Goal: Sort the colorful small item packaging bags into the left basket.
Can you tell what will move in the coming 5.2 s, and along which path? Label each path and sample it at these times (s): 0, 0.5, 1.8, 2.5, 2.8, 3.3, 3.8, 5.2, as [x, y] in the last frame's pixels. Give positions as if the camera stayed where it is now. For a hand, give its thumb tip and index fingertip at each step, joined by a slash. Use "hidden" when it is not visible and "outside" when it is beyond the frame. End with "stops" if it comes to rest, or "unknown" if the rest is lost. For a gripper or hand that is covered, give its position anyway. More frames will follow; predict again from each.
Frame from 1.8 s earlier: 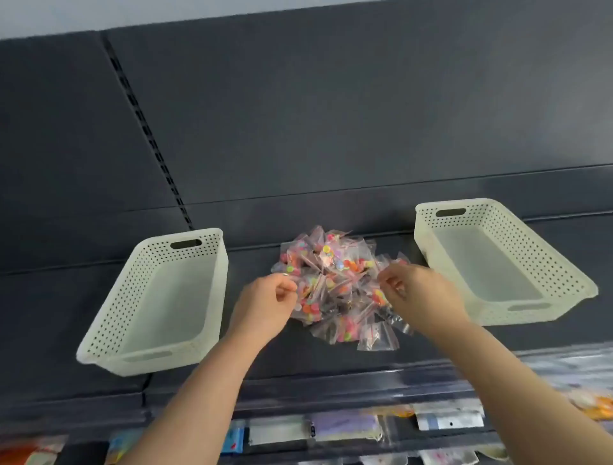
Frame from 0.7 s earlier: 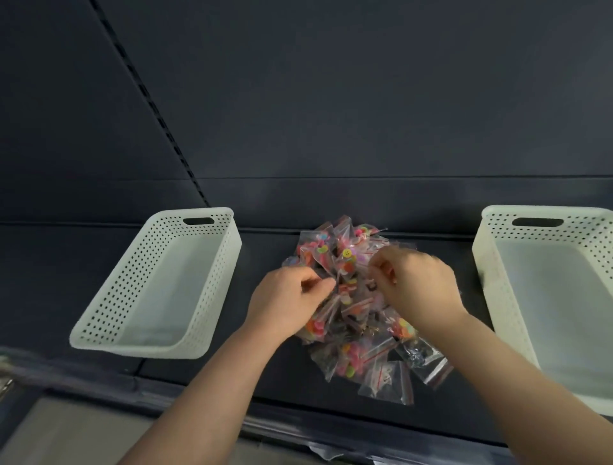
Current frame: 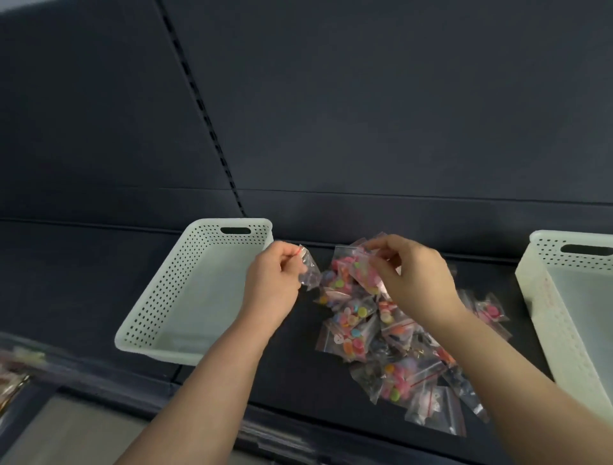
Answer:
bag of multicolored buttons: hidden [343, 289] [211, 316] stops
bag of red and orange buttons: [364, 268] [410, 282] [237, 305] stops
bag of pink, orange and green buttons: hidden hidden hidden [354, 262] [356, 263] [331, 269] [230, 278] [221, 296]
bag of multicolored buttons: hidden hidden hidden hidden hidden [386, 268] [298, 265] [242, 285]
left hand: [297, 257]/[304, 256] [341, 285]/[351, 286] [192, 274]/[201, 275] [360, 264]/[342, 264] [343, 261]/[348, 257] [310, 261]/[322, 246] [200, 271]/[211, 254] [316, 274]/[314, 277]
right hand: [378, 256]/[366, 246] [422, 283]/[412, 264] [234, 270]/[224, 267] [426, 291]/[416, 282] [418, 285]/[411, 265] [396, 266]/[399, 267] [302, 258]/[299, 246] [404, 308]/[390, 302]

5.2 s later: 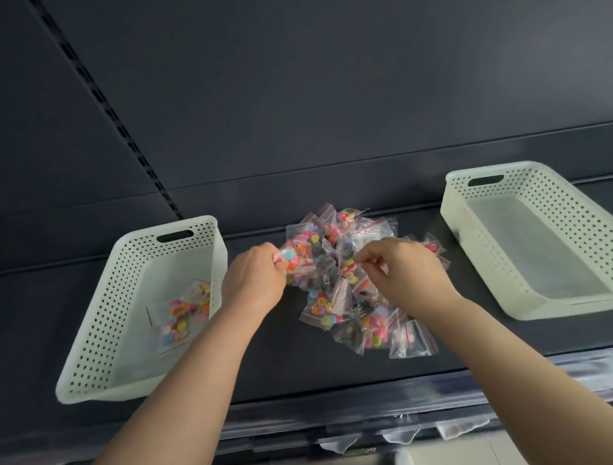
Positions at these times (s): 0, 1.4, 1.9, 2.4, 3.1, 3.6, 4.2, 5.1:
bag of pink and orange buttons: [292, 256] hidden [171, 277] stops
bag of pink and yellow buttons: [351, 270] hidden [194, 271] stops
clear bag of black metal parts: hidden hidden hidden [324, 269] [524, 207] [539, 284] stops
red-striped bag of dark items: hidden hidden hidden [290, 253] [452, 210] [497, 239] stops
left hand: [279, 255]/[276, 259] [194, 256]/[203, 249] [311, 264]/[302, 254] [284, 248]/[284, 250] [443, 196]/[446, 199] [454, 205]/[460, 203] [384, 276]/[370, 257] [361, 227]/[357, 231]
right hand: [367, 262]/[354, 260] [257, 233]/[248, 233] [365, 242]/[349, 244] [321, 261]/[322, 250] [551, 188]/[542, 188] [527, 218]/[511, 217] [405, 252]/[397, 238] [424, 234]/[425, 237]

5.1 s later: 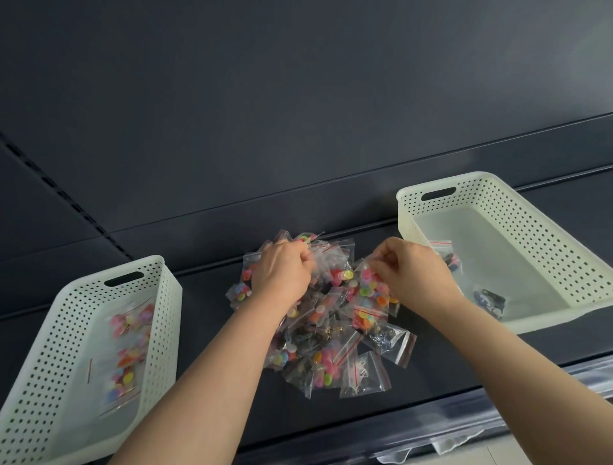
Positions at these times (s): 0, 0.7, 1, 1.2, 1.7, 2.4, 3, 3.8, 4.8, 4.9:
bag of pink and yellow buttons: [342, 274] [344, 277] [298, 251] [176, 283] [107, 371] hidden hidden hidden hidden hidden
bag of pink and red buttons: hidden [367, 281] [330, 268] [255, 279] [111, 401] hidden hidden hidden hidden hidden
bag of pink and blue buttons: hidden hidden hidden [240, 317] [243, 311] [247, 304] [209, 282] [209, 269] hidden hidden
bag of multicolored buttons: hidden hidden hidden hidden hidden hidden [234, 301] [242, 262] hidden hidden
left hand: [311, 256]/[308, 260] [330, 263]/[340, 245] [279, 240]/[285, 244] [157, 273]/[167, 276] [72, 349]/[85, 335] [243, 295]/[231, 285] [200, 276]/[204, 265] [197, 263]/[200, 263] [235, 294]/[239, 282] [260, 302]/[264, 293]
right hand: [372, 259]/[373, 263] [372, 257]/[369, 262] [332, 253]/[332, 253] [262, 271]/[261, 269] [136, 324]/[125, 313] [289, 289]/[277, 288] [240, 291]/[241, 295] [246, 261]/[247, 262] [282, 287]/[273, 283] [316, 295]/[304, 288]

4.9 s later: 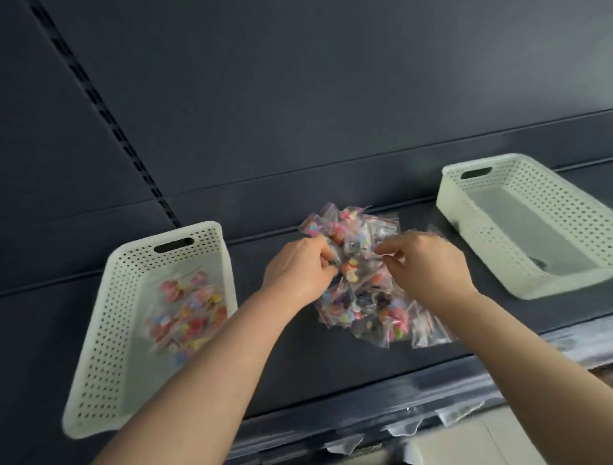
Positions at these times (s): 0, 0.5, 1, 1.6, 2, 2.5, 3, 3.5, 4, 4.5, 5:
clear bag of dark metal parts: hidden [340, 283] [410, 239] [541, 263] hidden hidden hidden hidden hidden hidden hidden
clear bag of dark metal parts: [371, 330] [374, 332] [450, 230] [560, 261] hidden hidden hidden hidden hidden hidden hidden
bag of multicolored buttons: hidden hidden hidden hidden hidden hidden [390, 275] [391, 291] [196, 291] hidden hidden
bag of pink and red buttons: hidden hidden hidden hidden hidden hidden hidden [416, 260] [252, 266] hidden hidden
left hand: [332, 263]/[333, 255] [335, 274]/[341, 271] [410, 227]/[413, 224] [509, 200]/[520, 198] [390, 248]/[397, 245] [418, 286]/[409, 279] [387, 270]/[385, 270] [380, 298]/[375, 288] [182, 305]/[183, 294] [221, 267]/[227, 262] [385, 275]/[381, 273]
right hand: [387, 255]/[373, 250] [376, 331]/[374, 310] [464, 223]/[461, 227] [571, 217]/[553, 218] [472, 232]/[456, 233] [424, 275]/[427, 273] [445, 246]/[438, 247] [421, 247]/[417, 249] [267, 255]/[264, 258] [290, 266]/[275, 262] [426, 259]/[413, 257]

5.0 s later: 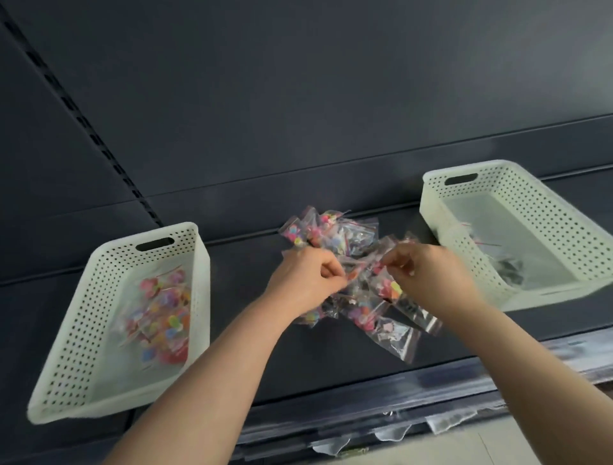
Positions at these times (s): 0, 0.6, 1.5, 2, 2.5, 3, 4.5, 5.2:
clear bag of silver clasps: [395, 337] [398, 337] [518, 239] hidden hidden hidden hidden hidden
clear bag of dark metal clips: [420, 314] [415, 307] [529, 271] hidden hidden hidden hidden hidden
left hand: [348, 282]/[344, 280] [399, 332]/[394, 320] [509, 227]/[510, 231] [413, 227]/[423, 223] [345, 273]/[352, 260] [388, 269]/[385, 260] [170, 289]/[179, 280] [350, 296]/[358, 295]
right hand: [392, 267]/[380, 264] [420, 324]/[425, 305] [571, 246]/[548, 239] [509, 230]/[490, 226] [410, 262]/[397, 250] [414, 247]/[406, 243] [231, 274]/[214, 275] [417, 290]/[397, 271]

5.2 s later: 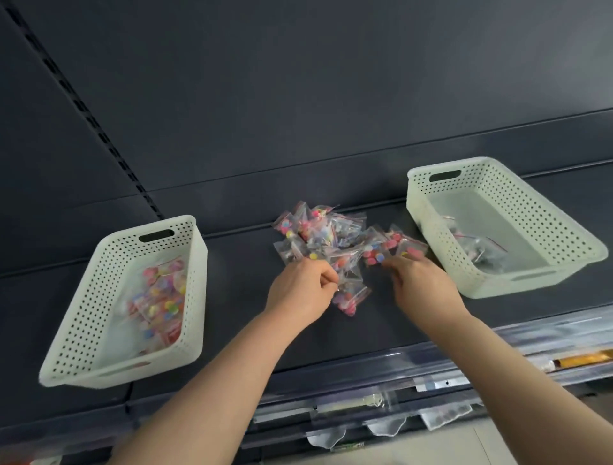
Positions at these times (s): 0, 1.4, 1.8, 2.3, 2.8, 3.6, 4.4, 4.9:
bag of bright pink buttons: [350, 298] [324, 273] [175, 269] hidden hidden hidden hidden hidden
bag of multicolored buttons: hidden [353, 263] [264, 261] [163, 303] hidden hidden hidden hidden
bag of multicolored buttons: hidden hidden hidden hidden [289, 289] [273, 283] hidden hidden
bag of multicolored buttons: hidden hidden hidden hidden hidden [322, 271] [156, 301] hidden
left hand: [333, 281]/[340, 280] [317, 273]/[306, 245] [164, 272]/[171, 264] [126, 292]/[138, 282] [279, 279]/[287, 275] [264, 279]/[260, 278] [99, 299]/[105, 296] [250, 261]/[254, 258]
right hand: [397, 277]/[379, 260] [366, 266]/[364, 268] [270, 264]/[268, 268] [178, 281]/[165, 282] [326, 284]/[319, 283] [333, 266]/[318, 255] [153, 271]/[155, 273] [289, 259]/[282, 259]

